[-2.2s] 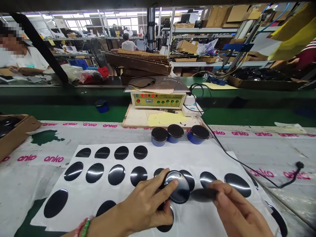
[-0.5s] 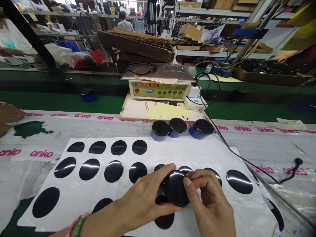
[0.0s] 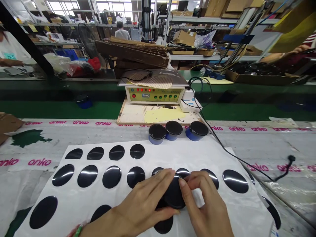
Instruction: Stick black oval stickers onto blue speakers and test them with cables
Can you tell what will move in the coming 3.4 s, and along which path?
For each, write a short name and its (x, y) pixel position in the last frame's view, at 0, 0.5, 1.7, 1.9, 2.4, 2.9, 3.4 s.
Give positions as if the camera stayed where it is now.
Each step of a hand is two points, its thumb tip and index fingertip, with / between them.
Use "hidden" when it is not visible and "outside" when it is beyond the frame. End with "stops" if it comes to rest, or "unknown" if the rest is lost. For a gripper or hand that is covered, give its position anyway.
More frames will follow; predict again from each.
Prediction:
blue speaker with black base: (172, 192) hidden (97, 98) stops
blue speaker with black base: (197, 131) (194, 129) (178, 179) (166, 171) (167, 170) (172, 176) (172, 177)
black oval sticker: (183, 172) (183, 172) (183, 178) (183, 178) (189, 191) (189, 179) (177, 178)
left hand: (173, 208)/(175, 172) (138, 134)/(148, 123) (175, 194)/(175, 151) (168, 181)/(169, 154) (169, 182)/(170, 156) (178, 199)/(173, 155) (179, 200)/(175, 156)
right hand: (184, 181)/(188, 192) (191, 130)/(186, 124) (193, 184)/(189, 162) (187, 186)/(180, 172) (196, 185)/(194, 194) (199, 178)/(204, 188) (187, 171)/(190, 181)

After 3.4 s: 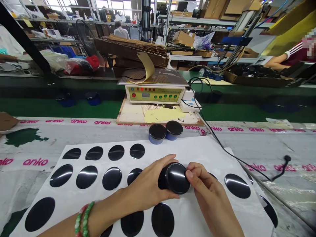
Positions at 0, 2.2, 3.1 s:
blue speaker with black base: (173, 178) (110, 66) (110, 66)
blue speaker with black base: hidden (207, 95) (209, 156)
left hand: (180, 200)/(176, 156) (151, 140)/(156, 128) (212, 174)/(214, 138)
right hand: (188, 171)/(191, 182) (203, 93)/(205, 90) (305, 143)/(315, 164)

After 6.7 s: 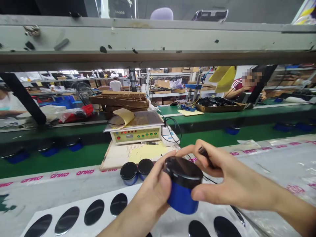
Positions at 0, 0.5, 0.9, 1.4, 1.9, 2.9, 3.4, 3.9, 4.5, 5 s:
blue speaker with black base: (183, 184) (160, 189) (155, 197) (161, 188) (182, 185) (184, 169) (174, 164) (172, 167) stops
blue speaker with black base: (232, 130) (232, 130) (232, 130) (232, 130) (232, 130) (232, 130) (214, 118) (150, 169) (121, 227) (151, 217)
black test cable: (210, 179) (190, 173) (190, 169) (191, 165) (192, 159) (218, 163) (211, 156) (185, 152) (177, 163) (184, 165)
left hand: (166, 166)/(176, 151) (147, 157)/(179, 168) (134, 166)/(171, 165) outside/(171, 162) (183, 210)/(206, 219) (186, 180)/(189, 160) (180, 160)/(179, 150) (141, 149)/(160, 152) (158, 230)/(143, 162) (158, 234)/(188, 234)
right hand: (190, 185)/(199, 165) (203, 190)/(197, 201) (206, 187)/(192, 185) (206, 197)/(185, 185) (198, 197)/(191, 200) (234, 119)/(237, 117) (208, 121)/(210, 121) (191, 159)/(193, 173) (183, 198)/(166, 202) (186, 209)/(167, 199)

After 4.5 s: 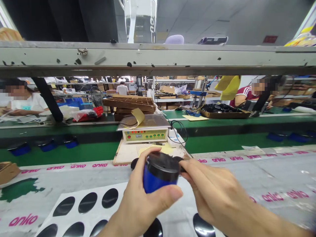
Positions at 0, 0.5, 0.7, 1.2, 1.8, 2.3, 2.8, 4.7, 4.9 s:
blue speaker with black base: (153, 164) (153, 164) (153, 164) (153, 164) (153, 164) (153, 164) (152, 183) (175, 229) (173, 230)
blue speaker with black base: (161, 173) (176, 178) (174, 176) (168, 188) (128, 172) (115, 167) stops
black oval sticker: (203, 225) (203, 225) (203, 225) (203, 225) (203, 225) (203, 225) (203, 225) (221, 225) (185, 227)
black test cable: (187, 155) (193, 158) (194, 159) (196, 167) (219, 187) stops
left hand: (179, 185)/(161, 150) (176, 195)/(198, 194) (173, 188)/(191, 196) (161, 185)/(171, 157) (135, 175)/(136, 151) (141, 173)/(141, 159) (156, 204)/(152, 159) outside/(175, 207) outside/(175, 205)
right hand: (193, 176)/(180, 179) (195, 188)/(180, 177) (192, 188)/(183, 189) (192, 192)/(183, 188) (201, 156)/(201, 149) (155, 173)/(155, 162) (152, 188)/(142, 165) (217, 216)/(225, 225) (192, 214)/(198, 230)

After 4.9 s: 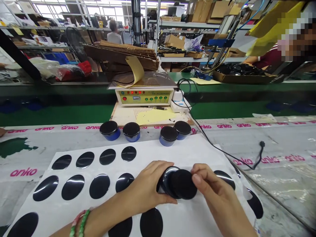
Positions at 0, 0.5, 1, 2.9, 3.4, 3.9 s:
blue speaker with black base: (169, 182) (172, 184) (172, 184) (88, 107) stops
blue speaker with black base: (131, 132) (131, 132) (131, 132) (146, 132) (147, 130) (147, 130)
black oval sticker: (184, 184) (175, 182) (175, 181) hidden hidden hidden
white sheet of black oval stickers: (138, 190) (138, 190) (138, 190) (138, 190) (138, 190) (147, 213)
left hand: (178, 207)/(174, 165) (178, 206)/(176, 167) (178, 205)/(174, 166) (148, 138)/(146, 123) unknown
right hand: (196, 177)/(198, 188) (185, 175)/(189, 185) (184, 174)/(188, 185) unknown

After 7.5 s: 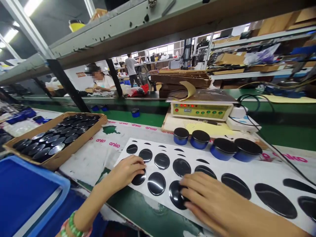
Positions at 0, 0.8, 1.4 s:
blue speaker with black base: (181, 136) (175, 134) (168, 136)
white sheet of black oval stickers: (200, 188) (189, 185) (188, 186)
left hand: (143, 169)/(147, 170) (139, 167)/(141, 173) (139, 172)/(143, 174)
right hand: (191, 200)/(183, 198) (172, 137)/(171, 128) (163, 139)/(163, 134)

